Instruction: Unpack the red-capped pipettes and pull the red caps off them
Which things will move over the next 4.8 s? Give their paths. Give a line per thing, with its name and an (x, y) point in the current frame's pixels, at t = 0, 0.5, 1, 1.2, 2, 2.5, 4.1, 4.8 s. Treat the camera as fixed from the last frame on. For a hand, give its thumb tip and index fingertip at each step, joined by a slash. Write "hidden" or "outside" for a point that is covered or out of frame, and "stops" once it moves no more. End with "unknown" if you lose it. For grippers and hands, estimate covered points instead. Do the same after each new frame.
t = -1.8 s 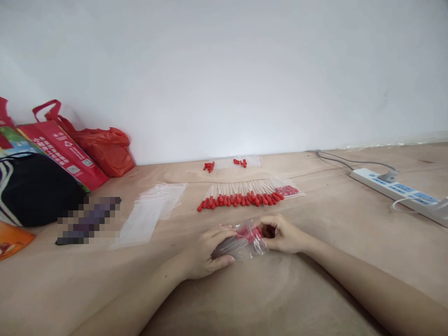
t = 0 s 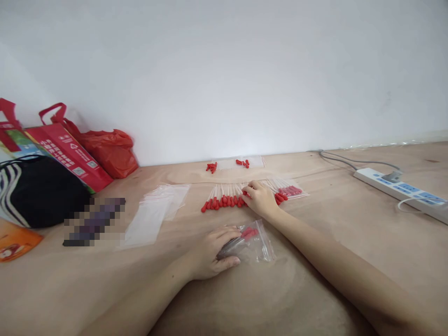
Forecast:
clear zip bag: (249, 244) (248, 245) (247, 246) (246, 245) (248, 248) (246, 248) (148, 215) (144, 221)
clear zip bag: (290, 189) (290, 189) (290, 189) (290, 189) (290, 189) (290, 189) (288, 189) (277, 188)
small bunch of red-capped pipettes: (239, 239) (239, 239) (240, 239) (240, 238) (258, 240) (281, 215) hidden hidden
left hand: (239, 261)/(244, 236) (239, 262)/(244, 236) (238, 255)/(244, 234) (237, 251)/(245, 234) (238, 257)/(246, 237) (238, 258)/(243, 231) (147, 218)/(146, 214) (171, 212)/(169, 202)
right hand: (243, 193)/(244, 194) (232, 198)/(237, 197) (268, 228)/(270, 230) (257, 235)/(258, 234) (268, 239)/(269, 234) (297, 210)/(293, 205) (296, 188)/(302, 199) (298, 183)/(300, 189)

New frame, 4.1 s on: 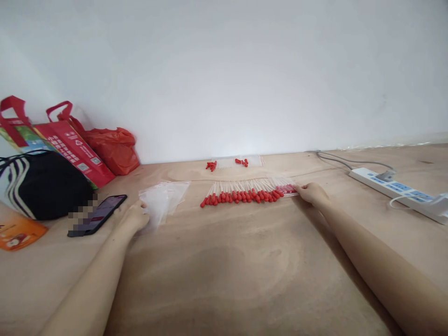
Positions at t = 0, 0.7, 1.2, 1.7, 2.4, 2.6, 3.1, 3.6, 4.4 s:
clear zip bag: (284, 187) (272, 182) (239, 244) (240, 243) (239, 243) stops
left hand: (147, 213)/(147, 209) (171, 208)/(168, 198) (204, 215)/(209, 204) (254, 228)/(261, 226) (260, 230)/(263, 232) (261, 231)/(259, 231) (257, 230)/(258, 235) (251, 221)/(251, 227) (252, 222)/(254, 227)
right hand: (292, 186)/(298, 197) (292, 179)/(295, 186) (252, 225)/(255, 220) (265, 236)/(264, 220) (263, 235)/(264, 216) (262, 235)/(266, 216) (262, 235)/(265, 221) (262, 228)/(255, 230) (263, 231)/(262, 236)

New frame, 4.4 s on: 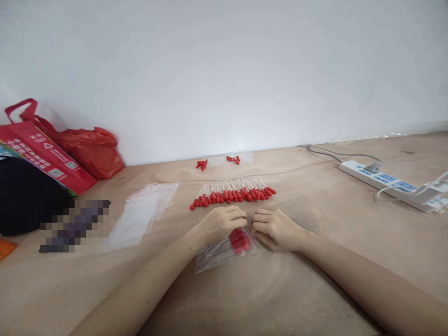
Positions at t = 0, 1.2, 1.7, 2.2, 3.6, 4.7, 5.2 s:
clear zip bag: (226, 249) (229, 240) (226, 241) (226, 238) (226, 246) stops
small bunch of red-capped pipettes: (229, 251) (228, 248) (229, 246) (230, 240) (236, 216) (196, 193) (196, 194)
left hand: (243, 225)/(246, 229) (223, 256)/(231, 230) (224, 256)/(233, 229) (224, 254)/(232, 232) (243, 215)/(241, 214) (206, 190)/(201, 188) (203, 193)/(199, 193)
right hand: (255, 233)/(254, 237) (251, 255)/(238, 241) (247, 254)/(245, 242) (245, 253)/(238, 235) (248, 240)/(227, 237) (261, 223)/(248, 210) (260, 224)/(248, 212)

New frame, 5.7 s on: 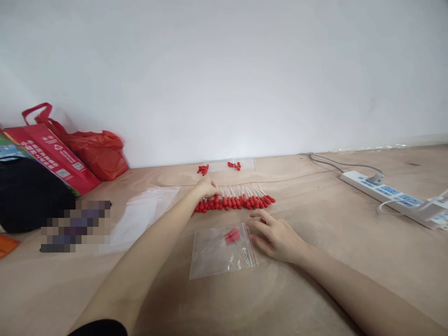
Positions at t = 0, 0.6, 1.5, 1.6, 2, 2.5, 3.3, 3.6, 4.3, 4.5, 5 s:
small bunch of red-capped pipettes: (223, 239) (225, 239) (230, 247) (230, 246) (242, 243) (267, 215) (236, 224) (188, 197) (187, 201) (186, 200) (193, 201)
left hand: (223, 196)/(217, 190) (223, 236)/(227, 231) (228, 259)/(233, 233) (228, 263)/(233, 233) (229, 265)/(233, 233) (228, 264)/(233, 233) (244, 220)/(241, 224) (199, 200)/(192, 196) (197, 204)/(189, 202) (195, 200)/(186, 198) (204, 202)/(194, 198)
right hand: (257, 237)/(246, 227) (250, 238)/(251, 239) (239, 260)/(242, 241) (238, 260)/(241, 244) (251, 251)/(251, 242) (277, 213)/(275, 208) (247, 248)/(232, 241) (253, 237)/(241, 227) (254, 237)/(244, 230) stops

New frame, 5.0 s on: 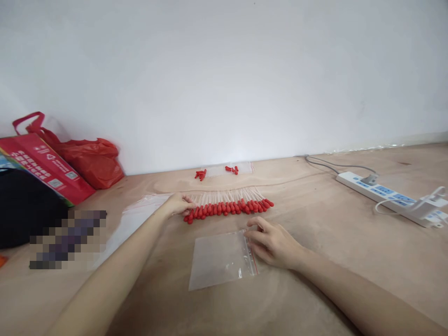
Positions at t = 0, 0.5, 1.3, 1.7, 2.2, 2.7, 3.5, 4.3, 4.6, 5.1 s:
clear zip bag: (222, 260) (225, 258) (217, 270) (126, 236) (97, 267) stops
left hand: (203, 209)/(193, 205) (216, 252)/(223, 241) (215, 254)/(209, 251) (126, 220)/(116, 223) (164, 237)/(164, 227) (198, 223)/(198, 200) (216, 221)/(212, 201) (247, 212)/(245, 195) (228, 231)/(236, 220) (209, 242)/(215, 232)
right hand: (254, 243)/(245, 238) (246, 249)/(244, 242) (245, 266)/(236, 255) (246, 261)/(238, 255) (246, 261)/(239, 256) (252, 220)/(254, 197) (248, 213)/(250, 191) (248, 210)/(250, 189) (252, 223)/(250, 201) (252, 246)/(242, 226)

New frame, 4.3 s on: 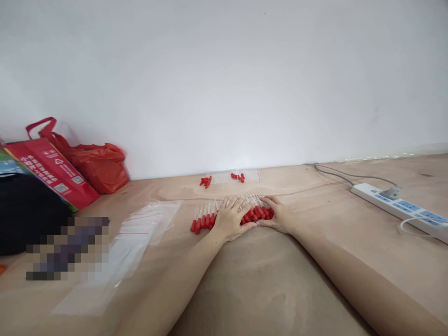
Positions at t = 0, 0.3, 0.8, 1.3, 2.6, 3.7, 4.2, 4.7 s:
clear glass pipette tube: hidden hidden (195, 214) (200, 214) (242, 246) (246, 238) (242, 245) (245, 244)
red pipette cap: hidden hidden (193, 228) (195, 224) (231, 246) (214, 238) (215, 244) (220, 238)
red-capped pipette: hidden hidden hidden hidden (194, 221) (194, 221) (194, 221) (208, 224)
left hand: (256, 225)/(254, 206) (237, 247)/(245, 234) (215, 259)/(222, 247) (196, 224)/(197, 222) (232, 246)/(231, 253) (217, 240)/(218, 238) (223, 244)/(227, 238) (219, 229)/(219, 225)
right hand: (257, 223)/(259, 199) (263, 239)/(260, 214) (263, 265)/(251, 241) (264, 263)/(252, 242) (245, 250)/(244, 247) (255, 244)/(255, 250) (241, 252)/(244, 249) (258, 240)/(255, 235)

